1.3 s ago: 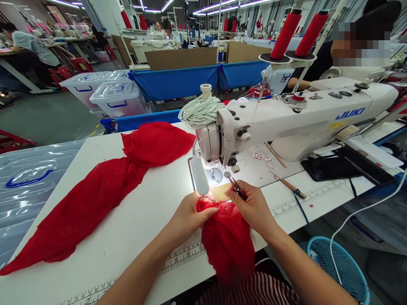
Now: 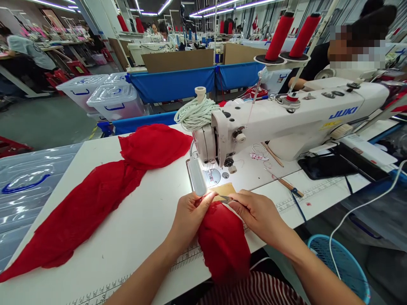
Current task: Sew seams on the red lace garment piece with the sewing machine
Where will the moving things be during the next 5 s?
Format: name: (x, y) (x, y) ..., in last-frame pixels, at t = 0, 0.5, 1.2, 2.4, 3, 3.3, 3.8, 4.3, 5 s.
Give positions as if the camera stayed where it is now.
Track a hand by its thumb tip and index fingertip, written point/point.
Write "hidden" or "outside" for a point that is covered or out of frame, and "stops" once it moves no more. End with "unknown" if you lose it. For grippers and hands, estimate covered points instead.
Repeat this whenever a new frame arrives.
small red lace garment piece: (223, 240) (222, 239) (221, 238) (165, 256) (198, 211) (197, 208) (196, 207) (194, 210) (206, 228)
red-handled thread snips: (230, 200) (233, 199) (254, 190) (270, 183) stops
left hand: (216, 194)/(211, 212) (215, 192)/(210, 208) (96, 196)/(112, 191) (202, 255)/(205, 243) (194, 224)/(205, 216) (204, 235)/(204, 242) (208, 231)/(211, 238) (202, 224)/(203, 228) (215, 252)/(205, 239)
right hand: (230, 201)/(229, 207) (226, 203)/(227, 205) (253, 194)/(250, 186) (215, 263)/(204, 238) (232, 222)/(223, 213) (242, 216)/(231, 213) (237, 221)/(227, 219) (224, 219)/(215, 209) (223, 211)/(215, 211)

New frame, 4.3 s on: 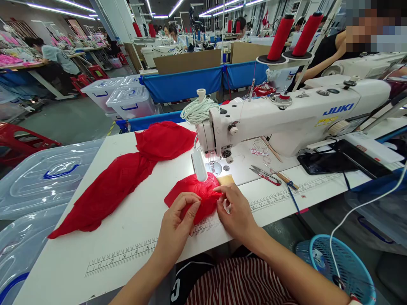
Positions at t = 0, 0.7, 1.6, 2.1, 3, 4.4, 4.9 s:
small red lace garment piece: (195, 195) (205, 211) (196, 186) (201, 180) (212, 172) (211, 169) (210, 170)
left hand: (200, 202)/(201, 206) (210, 224)/(203, 216) (189, 198)/(202, 193) (192, 191)/(200, 187) (202, 169)/(207, 170) (205, 175)/(209, 175) (206, 175)/(209, 178)
right hand: (220, 201)/(213, 193) (220, 196)/(213, 195) (212, 189)/(214, 194) (217, 184)/(214, 187) (233, 170)/(225, 169) (226, 171)/(221, 172) (219, 175)/(219, 174)

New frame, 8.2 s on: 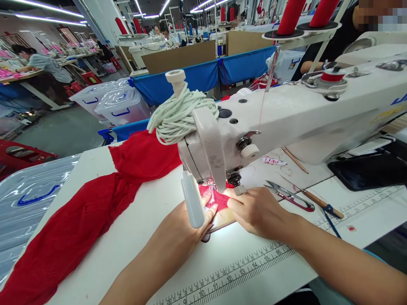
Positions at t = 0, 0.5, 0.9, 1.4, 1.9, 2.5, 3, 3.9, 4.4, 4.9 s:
left hand: (207, 219)/(216, 215) (218, 222)/(216, 214) (223, 230)/(217, 210) (222, 232)/(217, 203) (224, 233)/(217, 205) (225, 236)/(218, 203) (223, 233)/(219, 204) stops
right hand: (241, 205)/(240, 215) (242, 204)/(237, 210) (241, 202)/(235, 205) (241, 200)/(235, 203) (241, 200)/(233, 201) (241, 199)/(230, 192) (241, 199)/(231, 195) (240, 200)/(230, 195) (240, 199)/(231, 198) (240, 198)/(234, 199)

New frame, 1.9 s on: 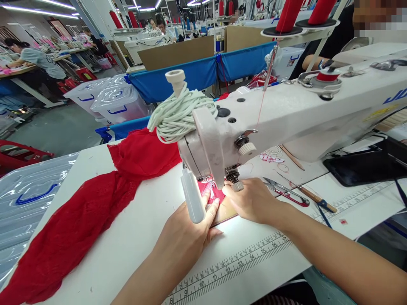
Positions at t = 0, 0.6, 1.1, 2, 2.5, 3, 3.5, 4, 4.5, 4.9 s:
right hand: (239, 197)/(231, 197) (240, 195)/(229, 188) (239, 195)/(230, 192) (238, 196)/(228, 192) (238, 195)/(230, 195) (238, 195)/(232, 195) (238, 195)/(230, 194) (231, 175)/(236, 186) (232, 176)/(230, 183) (231, 175)/(231, 183)

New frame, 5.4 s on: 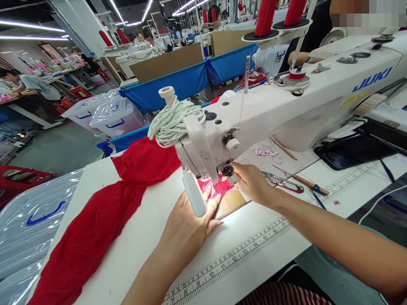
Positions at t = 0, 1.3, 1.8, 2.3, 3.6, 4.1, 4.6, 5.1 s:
left hand: (222, 220)/(219, 199) (210, 200)/(214, 199) (208, 200)/(214, 201) unknown
right hand: (228, 171)/(230, 180) (231, 191)/(234, 193) (232, 189)/(235, 198) (234, 189)/(237, 199) (222, 190)/(225, 195) (221, 187)/(218, 189) (229, 188)/(229, 190) (279, 184)/(277, 181)

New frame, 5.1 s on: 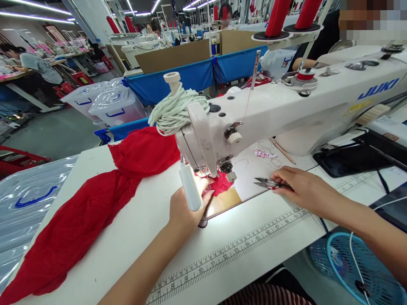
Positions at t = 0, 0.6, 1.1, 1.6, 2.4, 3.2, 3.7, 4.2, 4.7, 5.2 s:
small red lace garment piece: (218, 184) (216, 184) (214, 185) (212, 186) (208, 184) (212, 182) (214, 179) (213, 181) (210, 183) (211, 184)
red-handled thread snips: (273, 184) (225, 183) (222, 184) (225, 181) (263, 165) stops
left hand: (209, 189)/(210, 187) (204, 183)/(206, 187) (205, 182)/(206, 187) (199, 184)/(201, 187) (200, 194)/(211, 190) (209, 191)/(214, 187) (209, 183)/(212, 187) (209, 189)/(213, 196) (219, 209)/(216, 194) (224, 215)/(218, 195)
right hand: (276, 186)/(274, 183) (232, 184)/(236, 187) (229, 182)/(229, 184) (235, 180)/(236, 181) (229, 190)/(226, 196) (220, 183)/(221, 188) (230, 176)/(223, 180) (231, 182)/(228, 194) (229, 182)/(228, 193) (228, 183)/(230, 192)

